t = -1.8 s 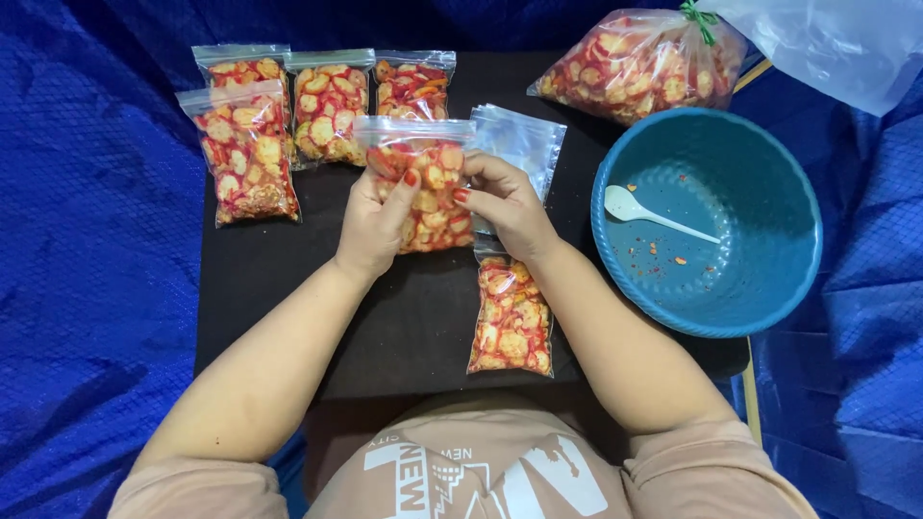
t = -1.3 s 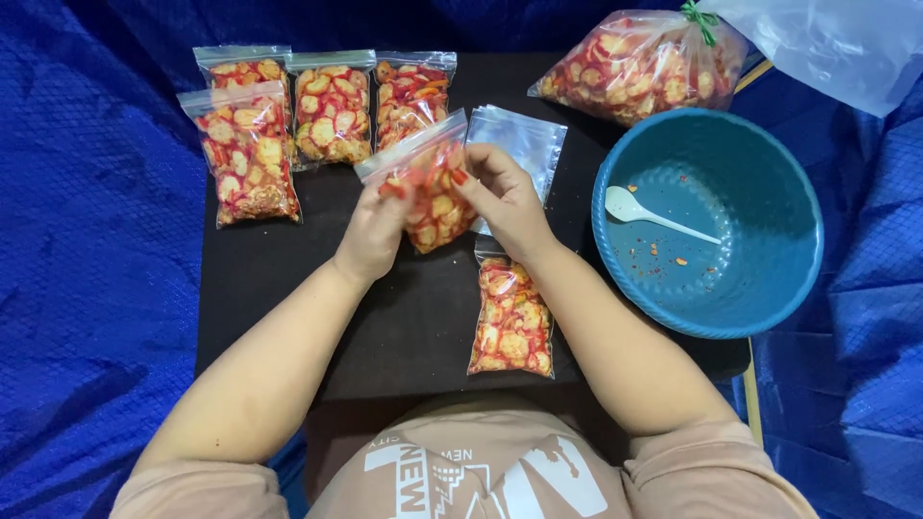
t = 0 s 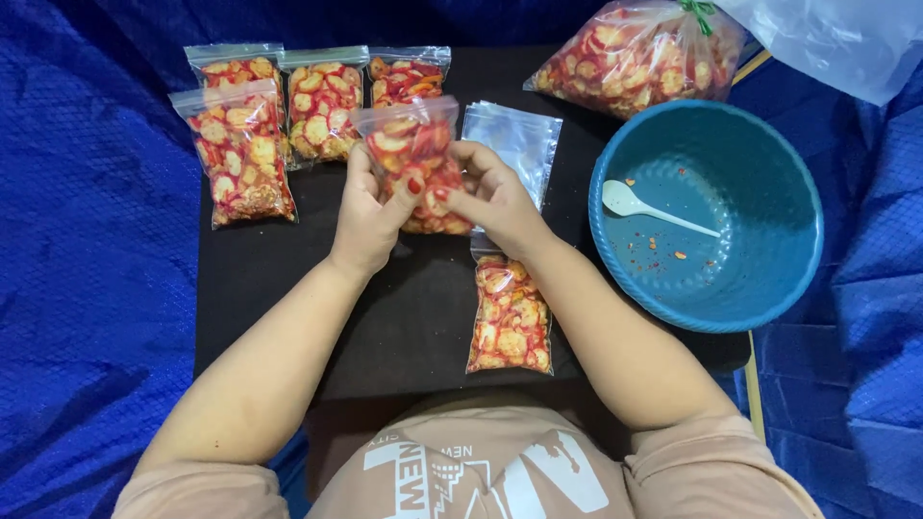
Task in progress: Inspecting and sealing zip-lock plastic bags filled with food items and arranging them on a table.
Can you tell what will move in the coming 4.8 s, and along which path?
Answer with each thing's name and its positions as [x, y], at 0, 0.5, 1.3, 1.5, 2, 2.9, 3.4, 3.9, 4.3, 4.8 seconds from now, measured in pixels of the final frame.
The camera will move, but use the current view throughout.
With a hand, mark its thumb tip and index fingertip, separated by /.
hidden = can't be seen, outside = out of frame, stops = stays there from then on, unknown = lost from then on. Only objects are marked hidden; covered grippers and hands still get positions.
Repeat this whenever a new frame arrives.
zip-lock bag of red and yellow chips: [417, 164] [425, 147] [419, 129] [416, 134] [419, 137] [410, 131] [420, 144] [438, 153] [439, 160] [444, 172]
left hand: [420, 179]/[399, 142] [438, 186]/[416, 132] [434, 190]/[411, 133] [434, 194]/[410, 140] [435, 188]/[419, 148] [423, 177]/[418, 146] [413, 184]/[410, 140] [436, 202]/[434, 153] [422, 195]/[429, 154] [434, 208]/[431, 161]
right hand: [438, 194]/[440, 150] [465, 156]/[459, 131] [450, 180]/[452, 135] [441, 198]/[442, 155] [439, 190]/[444, 168] [469, 162]/[447, 139] [459, 177]/[450, 165] [450, 186]/[459, 136] [460, 193]/[460, 138] [464, 169]/[460, 148]

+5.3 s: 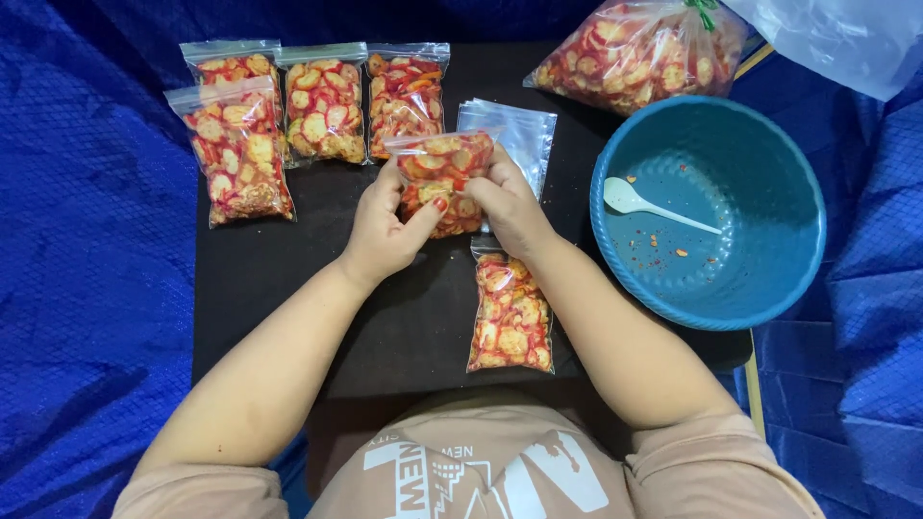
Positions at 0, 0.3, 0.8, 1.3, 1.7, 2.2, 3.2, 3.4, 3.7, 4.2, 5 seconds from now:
zip-lock bag of red and yellow chips: [441, 183] [439, 170] [436, 177] [400, 153] [413, 140] [409, 137] [417, 157] [410, 160] stops
left hand: [438, 200]/[427, 157] [445, 202]/[427, 160] [426, 181]/[429, 151] [396, 158]/[383, 121] [430, 190]/[408, 131] [440, 191]/[423, 143] [404, 166]/[399, 129] [393, 158]/[399, 139] [427, 177]/[412, 152] [444, 191]/[385, 119] [400, 166]/[385, 127]
right hand: [460, 184]/[458, 156] [452, 171]/[454, 148] [451, 176]/[457, 148] [429, 202]/[434, 144] [465, 153]/[450, 133] [441, 182]/[442, 145] [440, 184]/[443, 153] [434, 193]/[437, 160] [433, 194]/[434, 161] [427, 205]/[432, 171] [431, 197]/[436, 162]

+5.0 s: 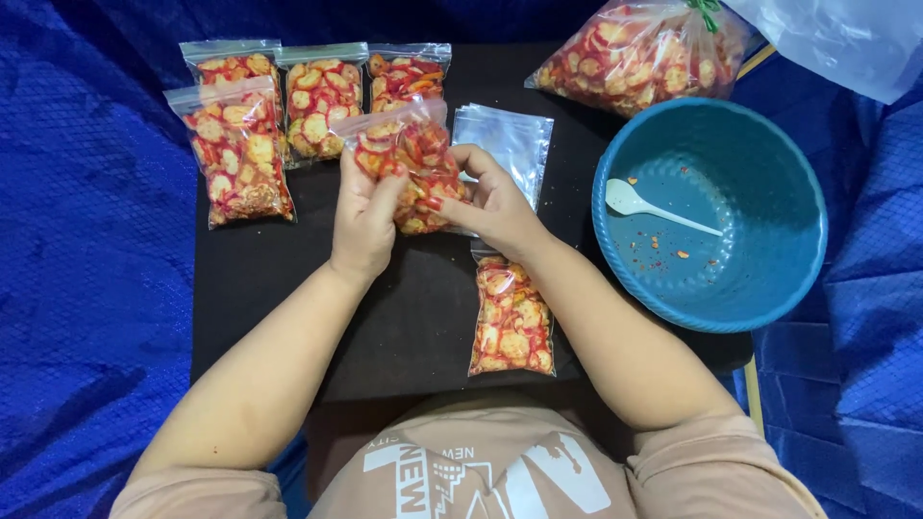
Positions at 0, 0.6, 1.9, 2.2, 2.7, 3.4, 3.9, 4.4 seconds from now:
zip-lock bag of red and yellow chips: [408, 166] [424, 146] [331, 160] stops
zip-lock bag of red and yellow chips: [512, 311] [512, 311] [512, 311] [512, 311] [512, 311] [473, 287] [480, 298] [482, 300]
left hand: [402, 167]/[386, 128] [424, 170]/[415, 154] [344, 219]/[318, 210] [378, 259]/[350, 230] [456, 328]/[434, 292] [487, 330]/[451, 269] [469, 322]/[469, 293] [474, 326]/[466, 273]
right hand: [432, 199]/[438, 163] [444, 180]/[444, 151] [445, 176]/[445, 152] [464, 164]/[455, 152] [523, 327]/[508, 281] [506, 322]/[531, 261] [497, 327]/[505, 280] [507, 330]/[515, 270]

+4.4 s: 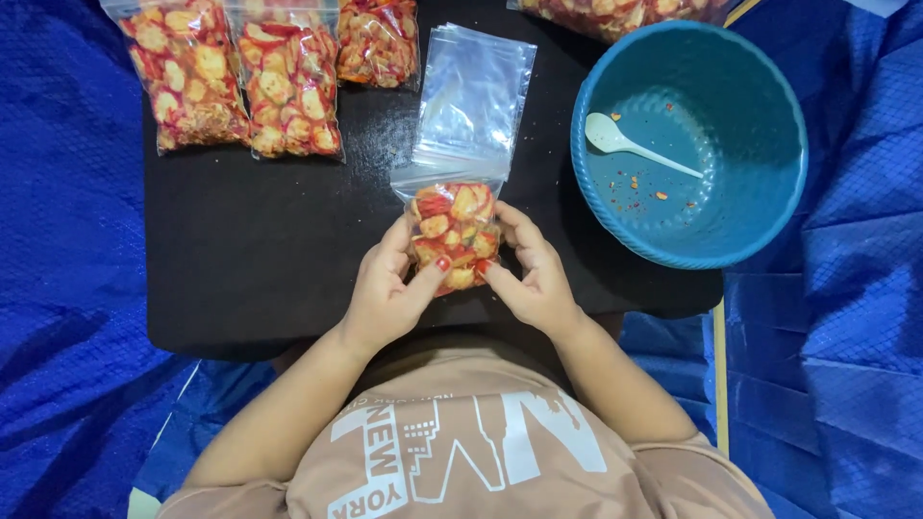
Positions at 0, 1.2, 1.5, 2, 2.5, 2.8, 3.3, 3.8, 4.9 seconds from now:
zip-lock bag of red and yellow chips: [453, 231] [448, 244] [445, 248] [458, 229] [444, 220] [451, 219] [439, 209] [461, 225] [468, 227]
left hand: [444, 258]/[436, 202] [438, 252]/[432, 224] [423, 247]/[422, 218] [466, 285]/[425, 196] [454, 268]/[425, 201] [461, 279]/[430, 207] [459, 273]/[425, 198] [464, 281]/[442, 205] [455, 270]/[451, 239]
right hand: [478, 263]/[488, 201] [463, 271]/[478, 223] [465, 275]/[478, 226] [484, 258]/[498, 204] [461, 279]/[481, 214] [474, 262]/[489, 210] [474, 265]/[487, 209] [471, 268]/[484, 211] [480, 257]/[479, 241]

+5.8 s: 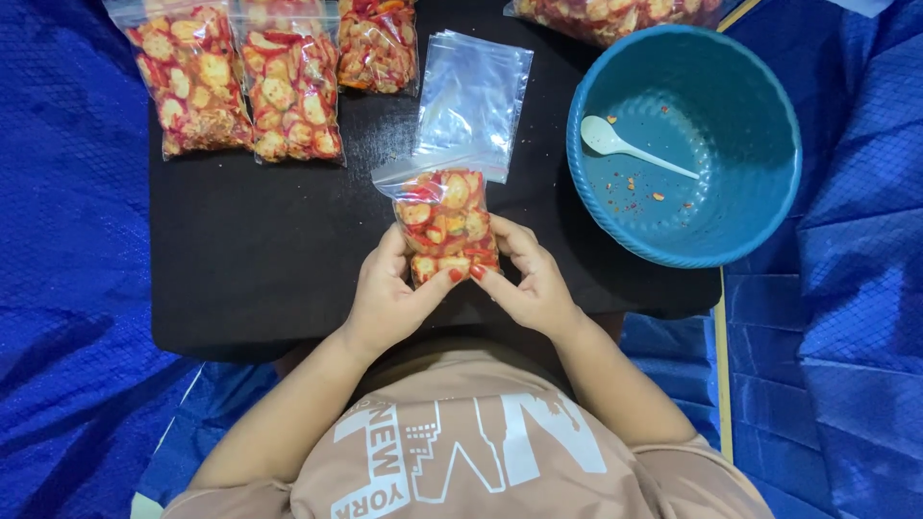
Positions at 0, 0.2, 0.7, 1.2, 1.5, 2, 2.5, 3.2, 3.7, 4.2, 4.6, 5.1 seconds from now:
zip-lock bag of red and yellow chips: [441, 221] [439, 218] [437, 218] [465, 243] [496, 240] [470, 247] [439, 230] [438, 242] [436, 248] [438, 249] [447, 242] [456, 231]
left hand: [459, 270]/[440, 230] [438, 258]/[431, 226] [460, 272]/[432, 219] [464, 346]/[457, 267] [440, 304]/[418, 221] [471, 276]/[429, 224] [429, 236]/[401, 200] [442, 245]/[421, 206] [428, 234]/[425, 206] [438, 233]/[439, 220] [431, 237]/[411, 175] [460, 269]/[438, 201]
right hand: [469, 275]/[481, 223] [468, 289]/[481, 220] [471, 277]/[482, 213] [463, 346]/[481, 221] [511, 275]/[499, 216] [487, 276]/[491, 210] [474, 288]/[482, 204] [473, 292]/[479, 213] [473, 293]/[472, 232] [472, 291]/[473, 229] [475, 291]/[484, 213] [480, 281]/[484, 216]

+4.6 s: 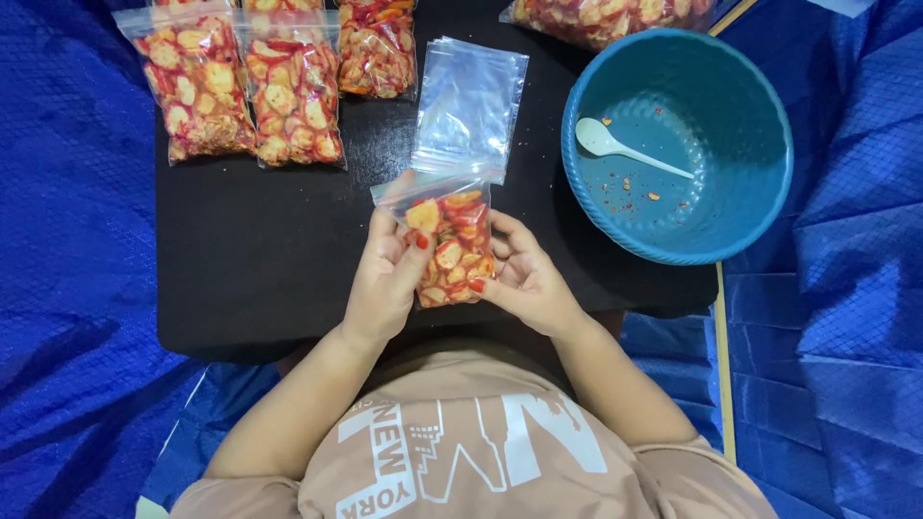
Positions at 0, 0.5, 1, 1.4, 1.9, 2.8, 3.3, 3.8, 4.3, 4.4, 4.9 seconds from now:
zip-lock bag of red and yellow chips: [446, 239] [454, 229] [455, 231] [456, 230] [457, 230] [461, 239] [471, 296] [435, 250] [462, 292] [432, 246] [438, 241]
left hand: [430, 234]/[410, 174] [459, 266]/[437, 200] [461, 277]/[426, 201] [469, 288]/[427, 201] [474, 291]/[435, 203] [465, 285]/[443, 216] [487, 321]/[473, 242] [480, 302]/[463, 252] [480, 317]/[466, 241] [479, 295]/[467, 300] [467, 281]/[455, 250]
right hand: [474, 288]/[482, 212] [479, 279]/[482, 215] [480, 280]/[483, 216] [477, 283]/[485, 215] [481, 280]/[486, 221] [473, 288]/[479, 233] [479, 312]/[488, 283] [478, 279]/[477, 226] [485, 288]/[485, 268] [486, 265]/[474, 244] [479, 279]/[480, 251]

